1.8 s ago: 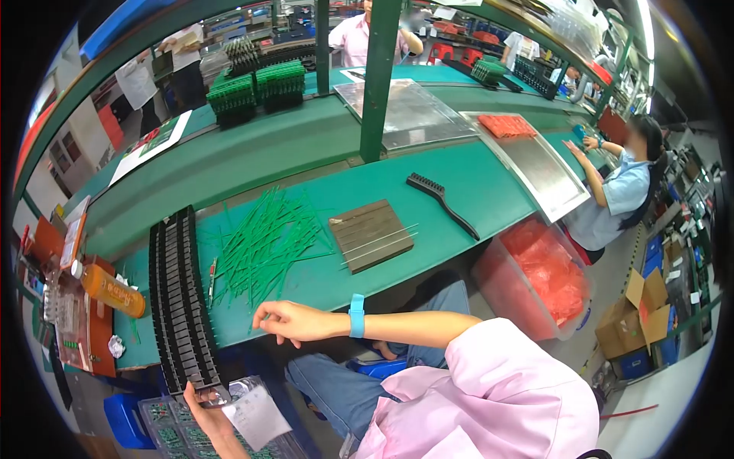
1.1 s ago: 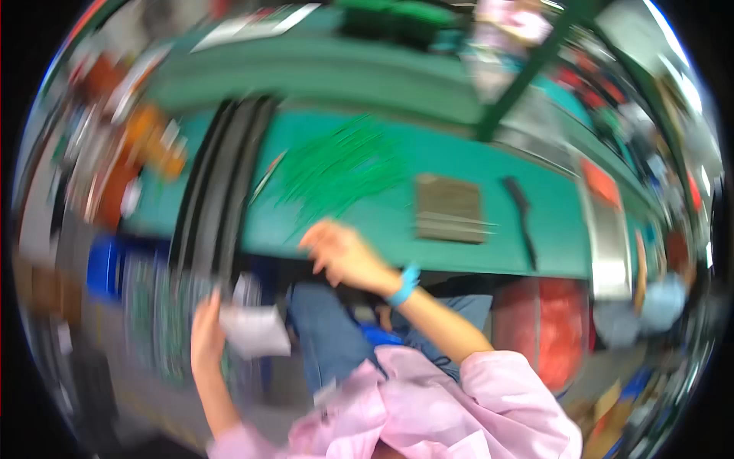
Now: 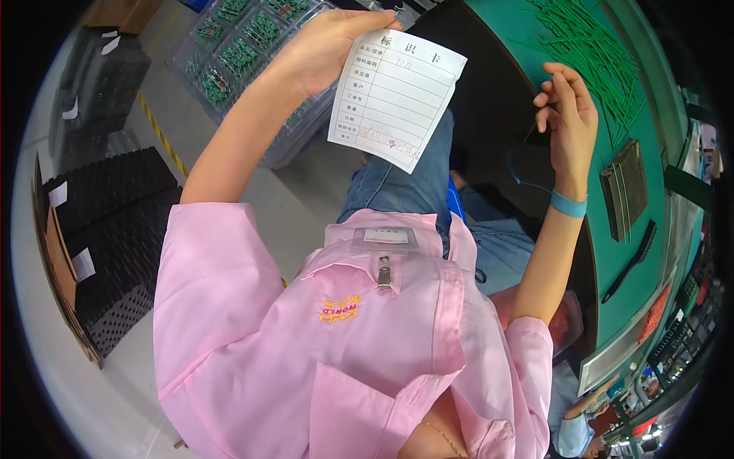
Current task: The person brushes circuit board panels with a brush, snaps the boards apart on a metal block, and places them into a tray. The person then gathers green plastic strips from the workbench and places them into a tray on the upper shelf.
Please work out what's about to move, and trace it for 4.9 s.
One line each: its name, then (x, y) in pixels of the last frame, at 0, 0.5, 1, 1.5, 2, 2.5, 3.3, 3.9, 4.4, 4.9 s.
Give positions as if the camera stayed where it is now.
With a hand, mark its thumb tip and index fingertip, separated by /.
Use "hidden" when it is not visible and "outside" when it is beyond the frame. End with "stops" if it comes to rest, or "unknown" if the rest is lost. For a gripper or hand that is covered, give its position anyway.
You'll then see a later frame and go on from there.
white paper label card: (395, 99) (412, 84) (405, 86) (319, 131) (327, 131) (332, 136) (326, 131) (325, 134) (322, 122) hidden
left hand: (399, 13)/(411, 32) (407, 0)/(417, 17) outside/(391, 9) (296, 91)/(298, 88) (302, 110)/(301, 107) (302, 111)/(292, 109) (304, 113)/(300, 109) (300, 118)/(293, 111) (302, 86)/(292, 80) (328, 65)/(310, 63)
right hand: (559, 76)/(546, 68) (560, 76)/(545, 67) (560, 76)/(547, 66) (559, 77)/(545, 67) (557, 77)/(543, 66) (560, 78)/(546, 68) (560, 78)/(547, 67) (560, 83)/(548, 75) (565, 90)/(554, 81) (563, 88)/(552, 79)

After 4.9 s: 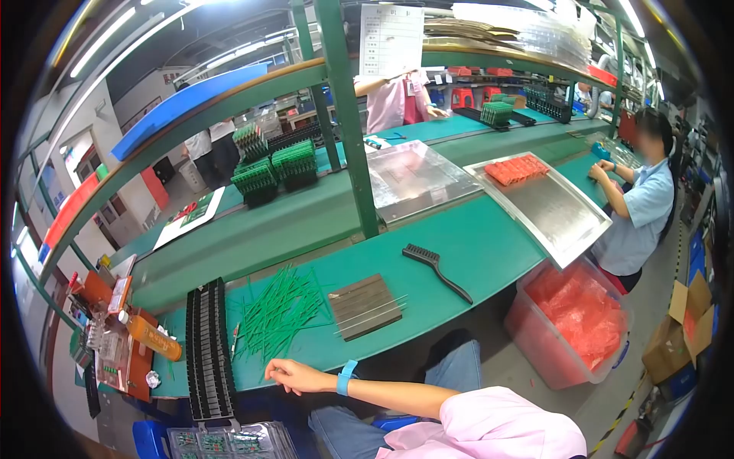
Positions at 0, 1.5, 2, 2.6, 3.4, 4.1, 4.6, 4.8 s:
long black slotted rack: (209, 350) (199, 350) (300, 339) (317, 316) (399, 274) (327, 297) (243, 350) (240, 359)
narrow green circuit board: (235, 340) (235, 340) (235, 340) (235, 340) (232, 341) (204, 341) (191, 366) (186, 364)
left hand: (261, 454)/outside (226, 428)/(222, 424) outside/(309, 440) (363, 453)/(360, 433) (236, 374)/(226, 368) (200, 360)/(194, 362) (185, 380)/(179, 383) (182, 381)/(177, 383)
right hand: (272, 376)/(269, 378) (337, 428)/(324, 420) (339, 427)/(319, 406) (365, 420)/(343, 395) (454, 378)/(438, 350) (382, 374)/(363, 355) (262, 382)/(247, 376) (243, 387)/(238, 383)

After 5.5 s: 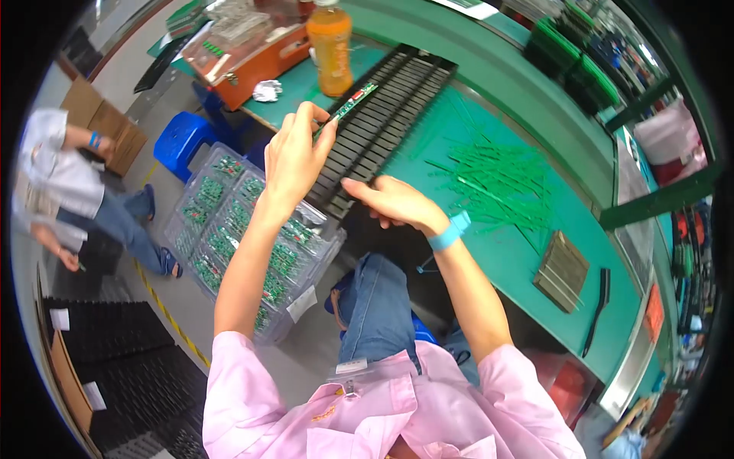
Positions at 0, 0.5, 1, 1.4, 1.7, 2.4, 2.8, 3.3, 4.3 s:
narrow green circuit board: (354, 101) (422, 132) (432, 127) stops
large bunch of green plastic strips: (499, 184) (499, 184) (499, 184) (499, 184) (499, 184) (499, 184) (499, 184) (499, 184) (514, 187)
left hand: (333, 129)/(320, 121) (412, 146)/(407, 143) (431, 151)/(430, 142) (444, 159)/(439, 149) (458, 148)/(455, 132) (467, 123)/(475, 106) (455, 115)/(469, 108) (464, 121)/(467, 113) (492, 154)/(495, 146)
right hand: (352, 186)/(379, 218) (509, 280)/(506, 274) (533, 286)/(539, 264) (525, 233)/(536, 202) (550, 213)/(565, 207) (546, 206)/(553, 213) (563, 200)/(565, 205) (593, 209)/(590, 207) (576, 205)/(572, 212)

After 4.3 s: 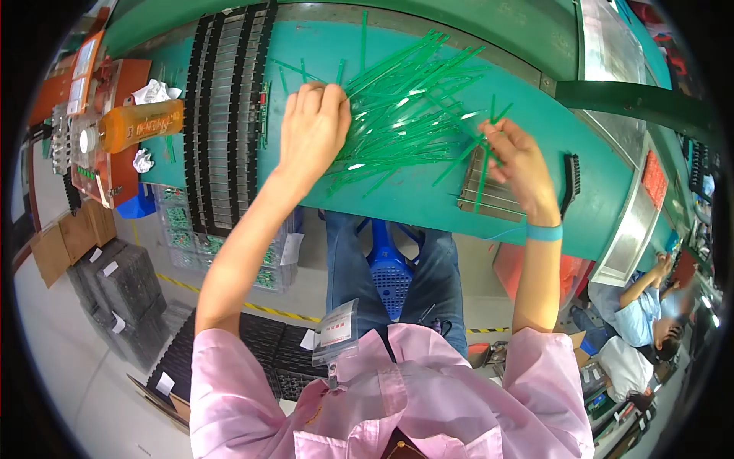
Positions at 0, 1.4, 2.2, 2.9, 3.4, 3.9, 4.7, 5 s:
large bunch of green plastic strips: (399, 115) (401, 93) (414, 86) (69, 304) hidden hidden hidden hidden
left hand: (344, 104)/(341, 96) (405, 112)/(375, 107) (421, 113)/(390, 105) unknown
right hand: (489, 129)/(486, 135) (402, 114)/(397, 125) (405, 96)/(392, 115) unknown

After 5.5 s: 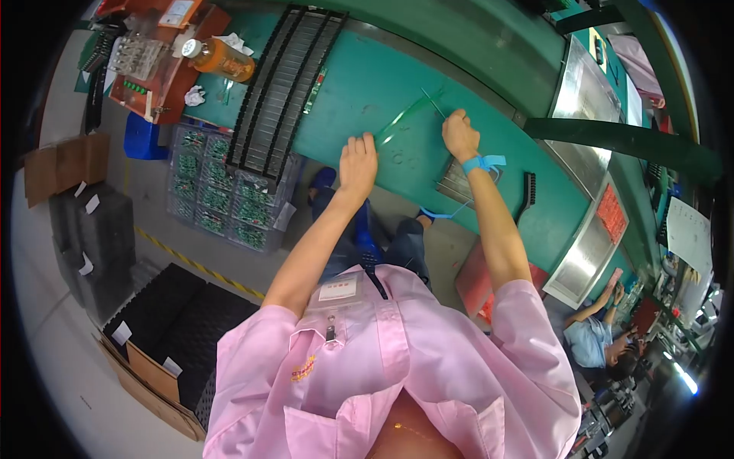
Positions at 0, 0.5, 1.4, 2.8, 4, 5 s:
small bunch of green plastic strips: (399, 119) (397, 112) (379, 110) (370, 120) (361, 129) (363, 125)
thin green plastic strip: (227, 91) (227, 91) (227, 91) (227, 91) hidden (218, 76)
left hand: (370, 151)/(367, 137) (372, 145)/(372, 142) (367, 138)/(360, 138) (371, 143)/(367, 146) (222, 94)/(212, 90) (214, 81)/(211, 80)
right hand: (450, 124)/(458, 119) (446, 116)/(447, 111) (405, 117)/(413, 116) (373, 148)/(387, 142) (383, 147)/(385, 145) (384, 149)/(388, 144)

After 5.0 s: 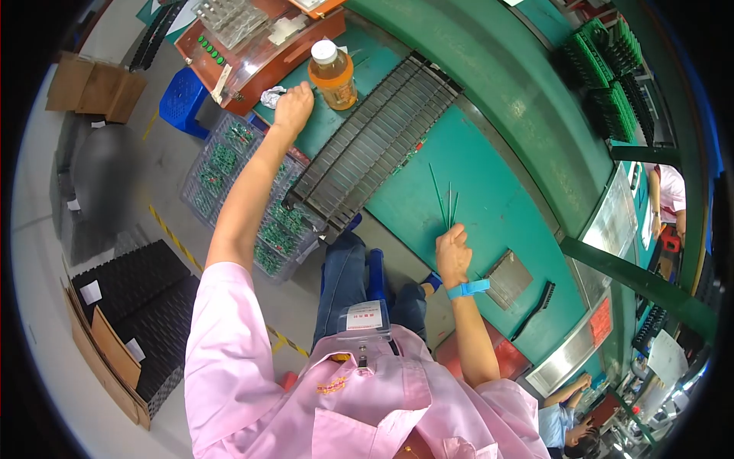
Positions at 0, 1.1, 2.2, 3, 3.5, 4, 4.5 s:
small bunch of green plastic strips: (447, 212) (445, 213) (452, 212) (626, 337) hidden hidden hidden
thin green plastic strip: (310, 87) (311, 90) (309, 95) (272, 169) hidden hidden hidden
left hand: (304, 92)/(301, 89) (313, 97)/(310, 96) (304, 106)/(296, 101) (277, 227)/(274, 225) (367, 415)/(358, 415) unknown
right hand: (449, 235)/(456, 233) (448, 235)/(454, 235) (447, 240)/(454, 235) (598, 380)/(600, 358) unknown

